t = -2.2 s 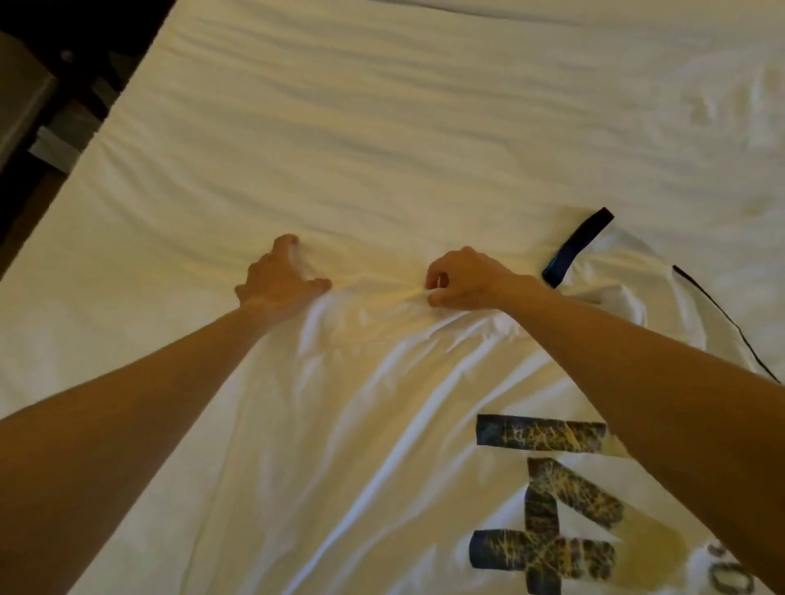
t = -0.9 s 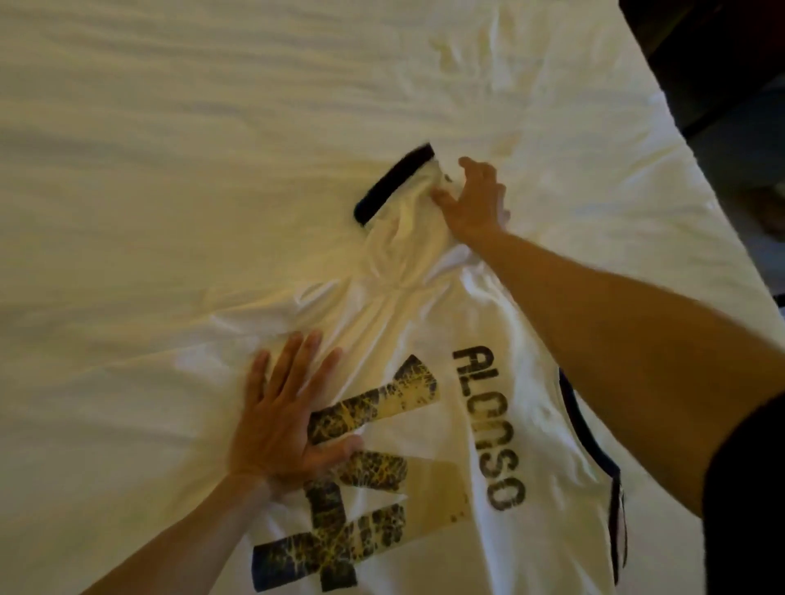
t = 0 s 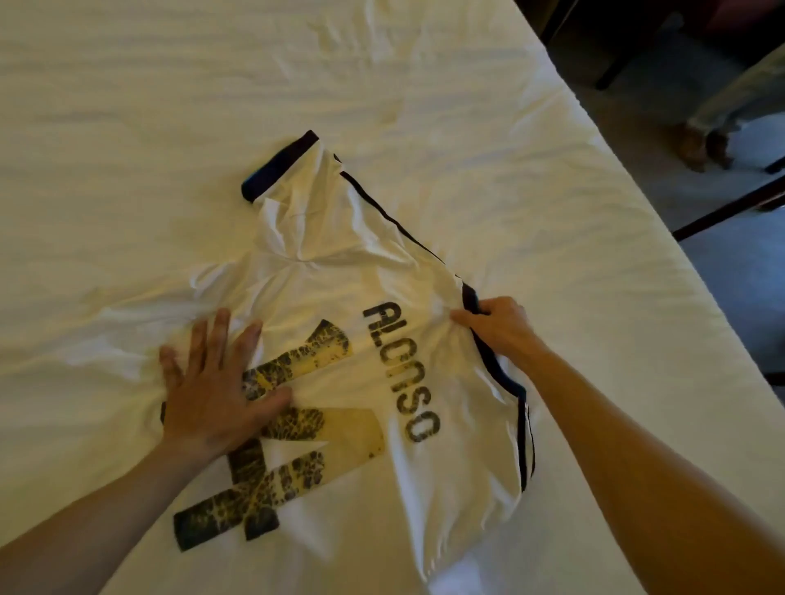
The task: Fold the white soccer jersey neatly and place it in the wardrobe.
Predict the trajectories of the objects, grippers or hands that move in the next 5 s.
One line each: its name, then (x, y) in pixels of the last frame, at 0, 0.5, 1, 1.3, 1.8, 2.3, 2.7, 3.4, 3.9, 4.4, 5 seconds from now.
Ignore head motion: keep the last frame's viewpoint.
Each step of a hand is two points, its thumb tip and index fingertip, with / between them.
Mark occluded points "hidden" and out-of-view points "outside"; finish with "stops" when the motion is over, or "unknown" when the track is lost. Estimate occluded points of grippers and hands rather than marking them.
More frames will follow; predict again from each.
white soccer jersey: (294, 411) (279, 399) (279, 398) (278, 398) (276, 408) (275, 418) (275, 396) (271, 409) (285, 426) stops
left hand: (286, 382)/(253, 323) (387, 519)/(371, 458) (380, 561)/(361, 498) (383, 575)/(362, 504) outside/(358, 537) outside/(364, 583) outside/(379, 581) outside/(374, 591) outside outside outside
right hand: (452, 308)/(469, 328) (497, 421)/(517, 442) (491, 544)/(506, 523) (504, 588)/outside outside outside (536, 461)/(543, 489) outside outside outside (244, 403)/(248, 352)

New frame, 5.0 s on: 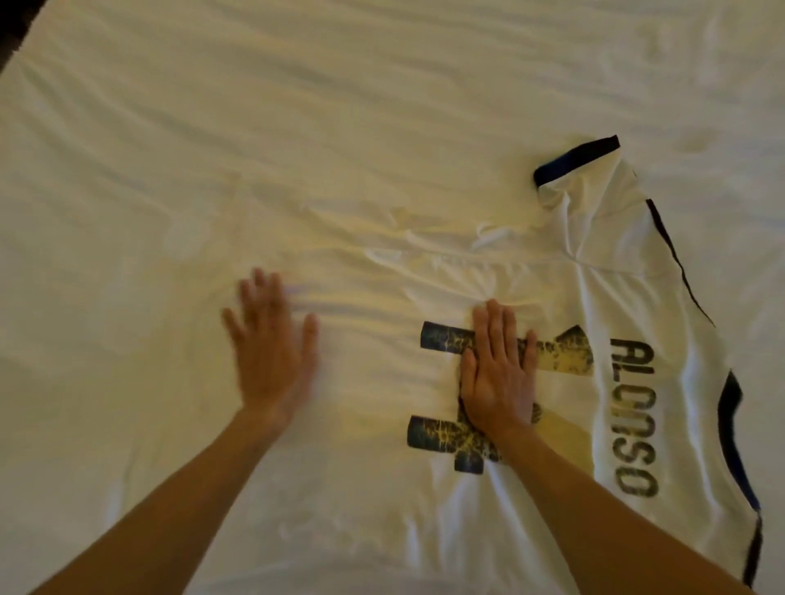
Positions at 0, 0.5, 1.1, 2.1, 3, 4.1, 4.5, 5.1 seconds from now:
white soccer jersey: (454, 393) (454, 393) (454, 393) (454, 393) (443, 385) (482, 362) (471, 357) (466, 361)
left hand: (306, 317)/(271, 283) (336, 220)/(301, 184) (371, 270)/(361, 225) (299, 469)/(283, 410) outside/(455, 549) (512, 455)/(516, 449) (479, 479)/(468, 425) (299, 445)/(314, 429)
right hand: (472, 350)/(487, 310) (471, 348)/(486, 310) (471, 347)/(485, 308) (455, 359)/(476, 324) outside (714, 560)/(710, 528) (706, 557)/(725, 536) (615, 406)/(612, 385)

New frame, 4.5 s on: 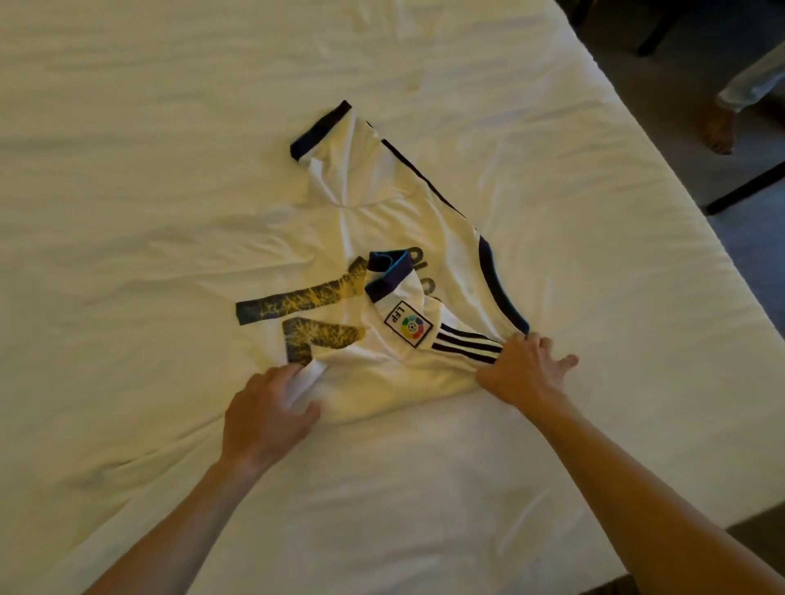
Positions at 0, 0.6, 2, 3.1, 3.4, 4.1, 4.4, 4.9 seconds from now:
white soccer jersey: (319, 319) (318, 325) (301, 315) stops
left hand: (316, 402)/(299, 367) (157, 448)/(170, 430) (100, 418)/(91, 400) (350, 412)/(317, 338) (348, 411)/(318, 335) (375, 324)/(324, 310) (350, 299)/(348, 314) (352, 277)/(344, 283)
right hand: (492, 375)/(510, 355) (412, 302)/(409, 288) (262, 379)/(249, 348) (404, 276)/(424, 239) (443, 341)/(466, 314) (465, 320)/(474, 323) (483, 315)/(482, 321) (485, 315)/(483, 325)

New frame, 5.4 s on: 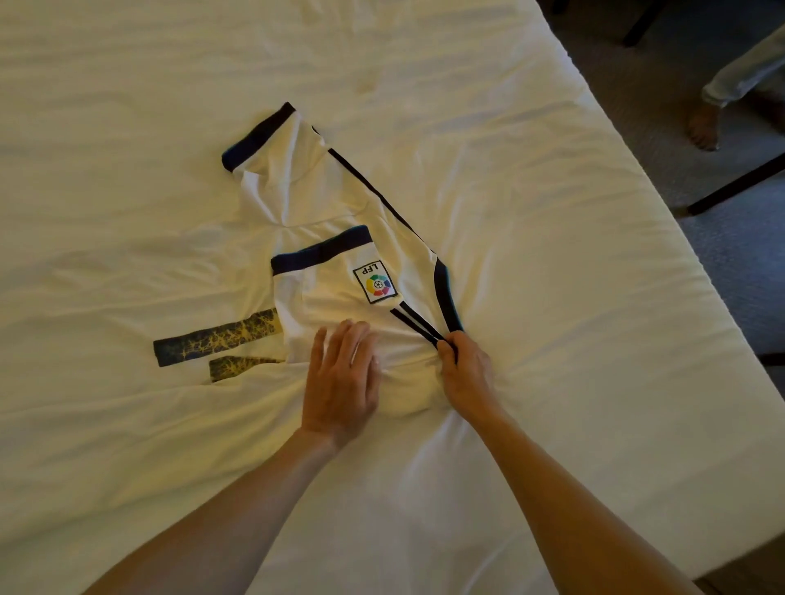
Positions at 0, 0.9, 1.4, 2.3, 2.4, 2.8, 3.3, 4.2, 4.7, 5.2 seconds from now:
white soccer jersey: (245, 343) (244, 350) (244, 350) (232, 347) (234, 347) (239, 351) (238, 348) (222, 357) (210, 354) (238, 342)
left hand: (371, 357)/(372, 340) (257, 433)/(242, 388) (68, 454)/(42, 417) (294, 395)/(260, 350) (279, 391)/(263, 366) (333, 373)/(332, 406) (270, 385)/(275, 392) (246, 398)/(222, 373) (222, 384)/(200, 360) (147, 250)/(157, 225)
right hand: (445, 341)/(440, 349) (340, 416)/(348, 366) (286, 383)/(278, 362) (334, 364)/(331, 356) (321, 404)/(316, 387) (403, 407)/(422, 369) (398, 421)/(436, 379) (320, 423)/(327, 372) (321, 431)/(313, 380) (253, 173)/(223, 145)

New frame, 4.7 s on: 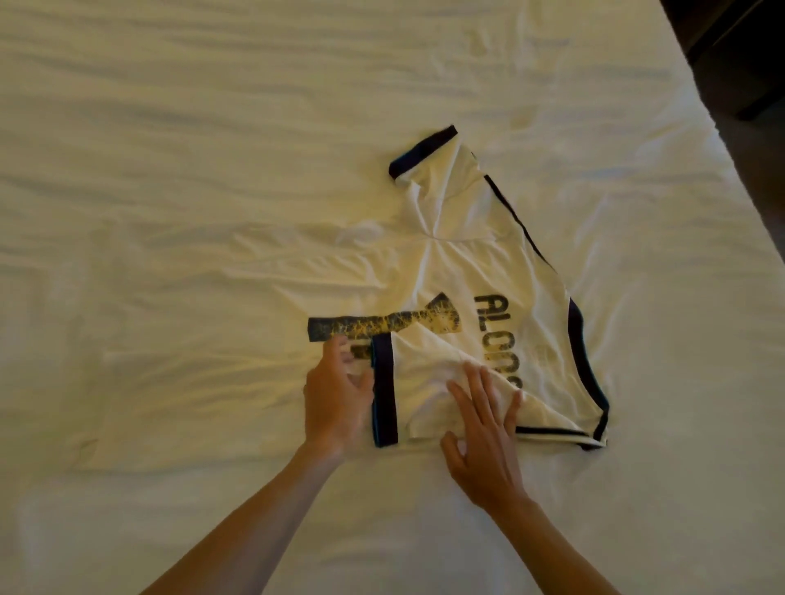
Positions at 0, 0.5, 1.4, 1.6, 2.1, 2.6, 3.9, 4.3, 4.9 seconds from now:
white soccer jersey: (362, 337) (374, 331) (375, 341) (372, 341) (370, 355) (366, 357) (344, 360) (344, 360) (323, 360)
left hand: (369, 367)/(352, 340) (322, 232)/(331, 211) (328, 305)/(329, 304) (326, 327)/(334, 321) (317, 348)/(327, 332) (316, 347)/(326, 323) (121, 347)/(122, 325) (199, 341)/(201, 302) (139, 299)/(124, 301)
right hand: (449, 432)/(445, 382) (422, 182)/(401, 152) (502, 331)/(507, 317) (501, 364)/(490, 349) (493, 390)/(471, 365) (421, 339)/(426, 299) (279, 358)/(283, 329) (275, 360)/(298, 321) (92, 421)/(80, 412)

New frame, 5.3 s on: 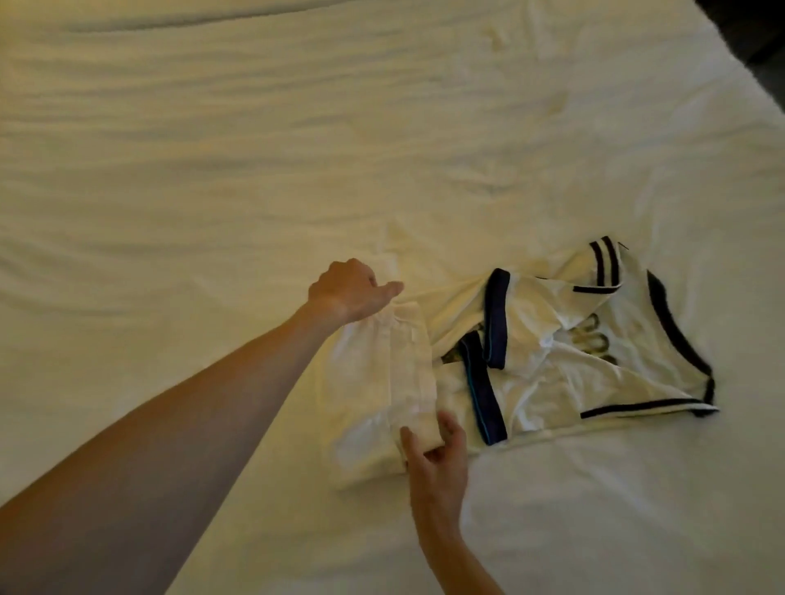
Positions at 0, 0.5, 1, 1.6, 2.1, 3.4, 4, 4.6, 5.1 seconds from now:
white soccer jersey: (515, 362) (526, 363) (490, 380) (463, 413) (471, 401) (541, 436) (759, 397) (485, 488) (482, 478)
left hand: (400, 288)/(372, 305) (292, 360)/(335, 342) (286, 429)/(290, 414) (450, 325)/(417, 336) (445, 320)/(423, 307) (595, 394)/(599, 374) (617, 318)/(651, 289) (399, 457)/(395, 468) (380, 445)/(384, 461)
right hand: (406, 431)/(431, 411) (331, 479)/(364, 453) (355, 529)/(370, 551) (544, 376)/(535, 385) (566, 379)/(600, 374) (585, 504)/(581, 504) (743, 537)/(756, 519) (558, 450)/(585, 424) (576, 400)/(563, 410)

